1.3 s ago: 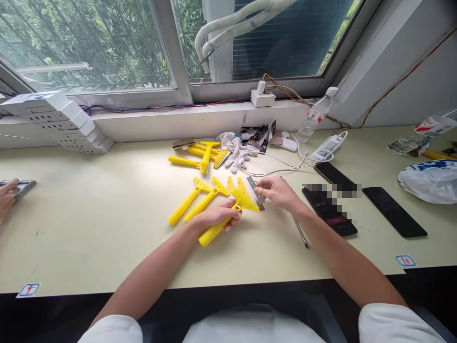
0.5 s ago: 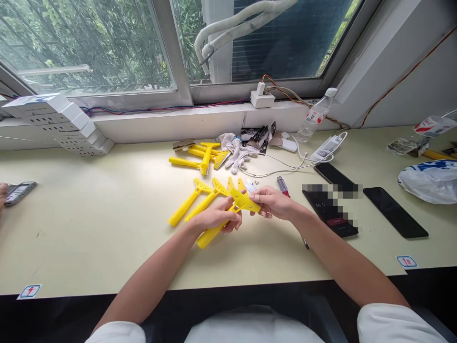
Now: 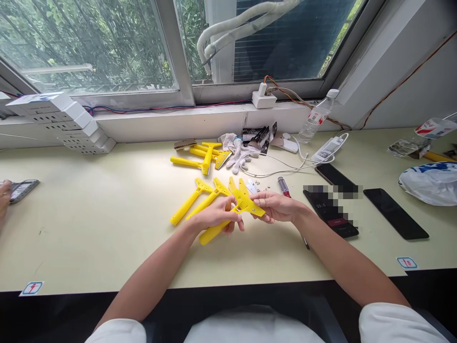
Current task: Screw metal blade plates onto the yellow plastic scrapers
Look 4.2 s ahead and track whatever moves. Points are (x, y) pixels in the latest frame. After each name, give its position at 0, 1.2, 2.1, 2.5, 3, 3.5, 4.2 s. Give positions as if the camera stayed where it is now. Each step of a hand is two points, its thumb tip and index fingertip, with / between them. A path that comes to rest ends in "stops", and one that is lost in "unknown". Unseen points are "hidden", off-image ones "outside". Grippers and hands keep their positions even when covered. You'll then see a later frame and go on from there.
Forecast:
yellow plastic scraper: (222, 222) (209, 210) (194, 199) stops
yellow plastic scraper: (208, 157) (208, 157) (207, 156) (209, 146) (219, 253) (205, 207) (226, 239)
red and purple handled screwdriver: (292, 207) (292, 207) (292, 207) (308, 193) (306, 183) (291, 184) (280, 185)
yellow plastic clamp plate: (251, 204) (254, 195) (245, 188) stops
yellow plastic clamp plate: hidden hidden hidden (220, 133) (241, 230) (220, 189) (245, 215)
metal blade plate: hidden hidden hidden (221, 128) (243, 224) (220, 185) (246, 210)
left hand: (244, 219)/(242, 211) (242, 200)/(255, 192) (210, 166)/(205, 163) (208, 159)/(206, 156) (231, 250)/(234, 245) (216, 202)/(220, 201) (245, 223)/(239, 212)
right hand: (254, 203)/(245, 206) (258, 183)/(249, 184) (278, 183)/(286, 181) (294, 170)/(292, 170) (318, 156)/(312, 159) (306, 158)/(303, 161) (297, 171)/(306, 164)

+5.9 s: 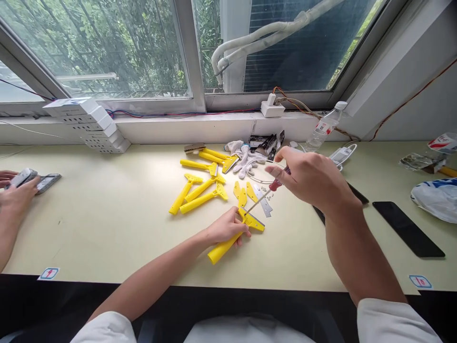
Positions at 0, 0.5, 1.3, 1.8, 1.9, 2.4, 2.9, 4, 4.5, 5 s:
yellow plastic scraper: (233, 238) (232, 234) (236, 232) (261, 211) (260, 212) (259, 211) (259, 211) (256, 209) (254, 206) (246, 206)
red and purple handled screwdriver: (270, 190) (271, 190) (275, 183) (301, 166) (296, 166) (295, 168) (297, 167) (291, 218) (293, 222) (293, 222)
yellow plastic clamp plate: (252, 221) (251, 218) (256, 216) (276, 198) (275, 198) (274, 199) (274, 199) (273, 195) (270, 187) (258, 187)
metal blade plate: (253, 217) (253, 214) (258, 212) (278, 195) (277, 196) (275, 196) (276, 196) (275, 192) (267, 187) (260, 182)
left hand: (252, 229)/(244, 218) (248, 226)/(245, 214) (256, 224)/(250, 210) (275, 206)/(268, 195) (274, 206)/(266, 195) (275, 205)/(266, 195) (275, 206)/(267, 195) (275, 204)/(267, 193) (273, 199)/(269, 189) (262, 200)/(258, 191)
right hand: (272, 172)/(273, 166) (276, 170)/(280, 167) (284, 175)/(280, 164) (312, 143)/(314, 140) (308, 148)/(307, 140) (305, 157)/(304, 145) (303, 153)/(309, 148) (285, 189)/(291, 191) (273, 189)/(274, 189) (277, 192)/(276, 194)

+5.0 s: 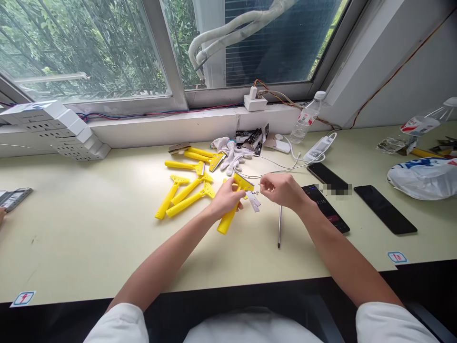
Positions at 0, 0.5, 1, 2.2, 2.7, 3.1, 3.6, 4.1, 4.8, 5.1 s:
yellow plastic scraper: (233, 204) (217, 230) (220, 234) (221, 234) (221, 233) (220, 231) (220, 230) (240, 206) (241, 207) (244, 204)
red and purple handled screwdriver: (280, 214) (281, 210) (279, 178) (277, 181) (269, 184) (257, 182) (264, 177) (285, 161) stops
yellow plastic clamp plate: (243, 183) (226, 203) (228, 207) (228, 205) (227, 205) (225, 204) (227, 203) (244, 184) (247, 186) (250, 185)
metal blade plate: (245, 178) (225, 197) (228, 201) (228, 200) (228, 200) (225, 199) (227, 197) (244, 180) (247, 182) (250, 181)
left hand: (248, 196)/(245, 187) (229, 212)/(228, 215) (235, 214)/(234, 214) (236, 213)/(235, 213) (235, 213)/(234, 212) (233, 211)/(232, 212) (235, 210)/(232, 210) (252, 191)/(248, 193) (258, 194)/(251, 194) (258, 194)/(252, 192)
right hand: (263, 187)/(262, 189) (272, 187)/(280, 187) (296, 157)/(301, 155) (292, 167)/(298, 164) (279, 172)/(283, 169) (262, 163)/(273, 167) (277, 155)/(285, 157) (301, 146)/(299, 132) (293, 141)/(298, 136) (292, 139)/(302, 132)

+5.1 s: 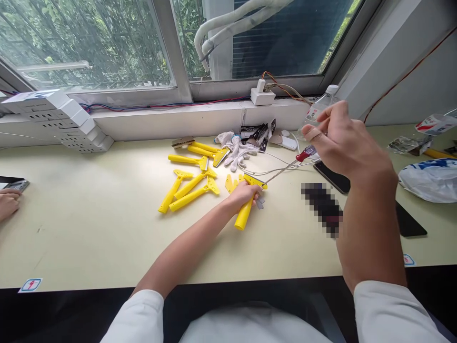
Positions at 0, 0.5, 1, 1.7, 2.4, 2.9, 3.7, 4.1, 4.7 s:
yellow plastic scraper: (248, 201) (248, 202) (248, 201) (238, 213) (219, 211) (213, 210) (202, 210) stops
yellow plastic scraper: (188, 161) (188, 161) (188, 161) (188, 161) (188, 161) (188, 161) (188, 161) (185, 160) (236, 235)
red and purple handled screwdriver: (298, 158) (299, 158) (301, 148) (293, 150) (287, 154) (285, 156) (309, 145) (305, 141) (300, 154)
yellow plastic clamp plate: (255, 182) (255, 182) (253, 181) (252, 191) (250, 195) (250, 195) (250, 195) (250, 195) hidden
left hand: (263, 191)/(257, 189) (264, 192)/(258, 190) (264, 191)/(258, 189) (257, 201)/(255, 203) (230, 193)/(220, 186) (200, 179)/(195, 169) (239, 175)/(242, 165) (191, 163)/(196, 158) (254, 216)/(253, 211)
right hand: (304, 134)/(315, 127) (302, 144)/(310, 136) (314, 137)/(319, 118) (297, 138)/(302, 121) (291, 139)/(293, 123) (290, 137)/(291, 124) (321, 122)/(326, 107) (319, 117)/(327, 103) (324, 115)/(337, 106)

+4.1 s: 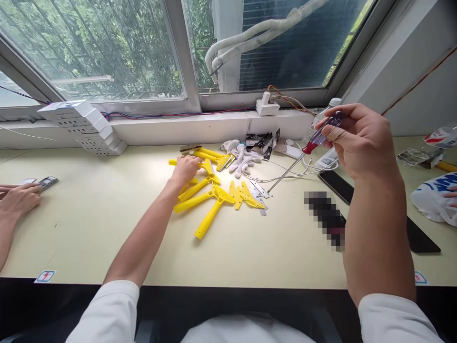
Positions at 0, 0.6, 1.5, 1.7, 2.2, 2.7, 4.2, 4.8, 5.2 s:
yellow plastic scraper: (192, 165) (237, 240) (225, 233) (226, 236) (229, 233) (249, 223) (257, 218) (258, 216) (260, 215)
red and purple handled screwdriver: (306, 152) (300, 164) (259, 182) (261, 184) (270, 184) (286, 169) (285, 163) (288, 161) (292, 164)
left hand: (198, 168)/(203, 163) (256, 221)/(256, 217) (244, 219)/(244, 215) (245, 220)/(244, 218) (247, 219)/(249, 215) (264, 209)/(263, 204) (270, 202)/(264, 198) stops
right hand: (319, 130)/(326, 118) (320, 130)/(333, 121) (264, 164)/(267, 158) (261, 162)/(273, 167) (278, 166)/(290, 167) (295, 152)/(300, 148) (300, 146)/(293, 131) (293, 140)/(296, 140) (287, 152)/(302, 131)

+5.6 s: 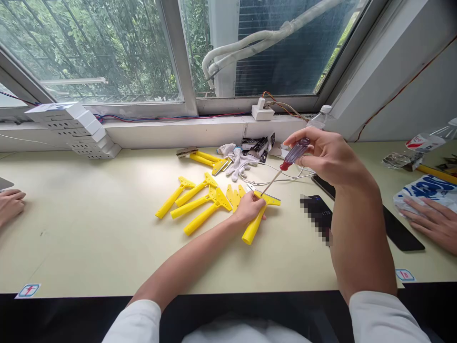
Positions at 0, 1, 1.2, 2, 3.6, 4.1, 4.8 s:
yellow plastic scraper: (258, 217) (251, 223) (238, 229) (234, 227) (233, 231) (234, 231) (240, 221)
red and purple handled screwdriver: (283, 168) (291, 155) (289, 156) (281, 167) (270, 165) (270, 177) (282, 171)
left hand: (269, 204)/(262, 200) (266, 211)/(264, 206) (253, 216)/(249, 213) (245, 209)/(241, 212) (247, 207)/(239, 211) (244, 209)/(239, 212) (251, 204)/(245, 204)
right hand: (287, 159)/(285, 146) (296, 142)/(307, 122) (292, 144)/(302, 123) (280, 152)/(286, 139) (274, 151)/(280, 138) (276, 155)/(286, 162) (293, 155)/(293, 151)

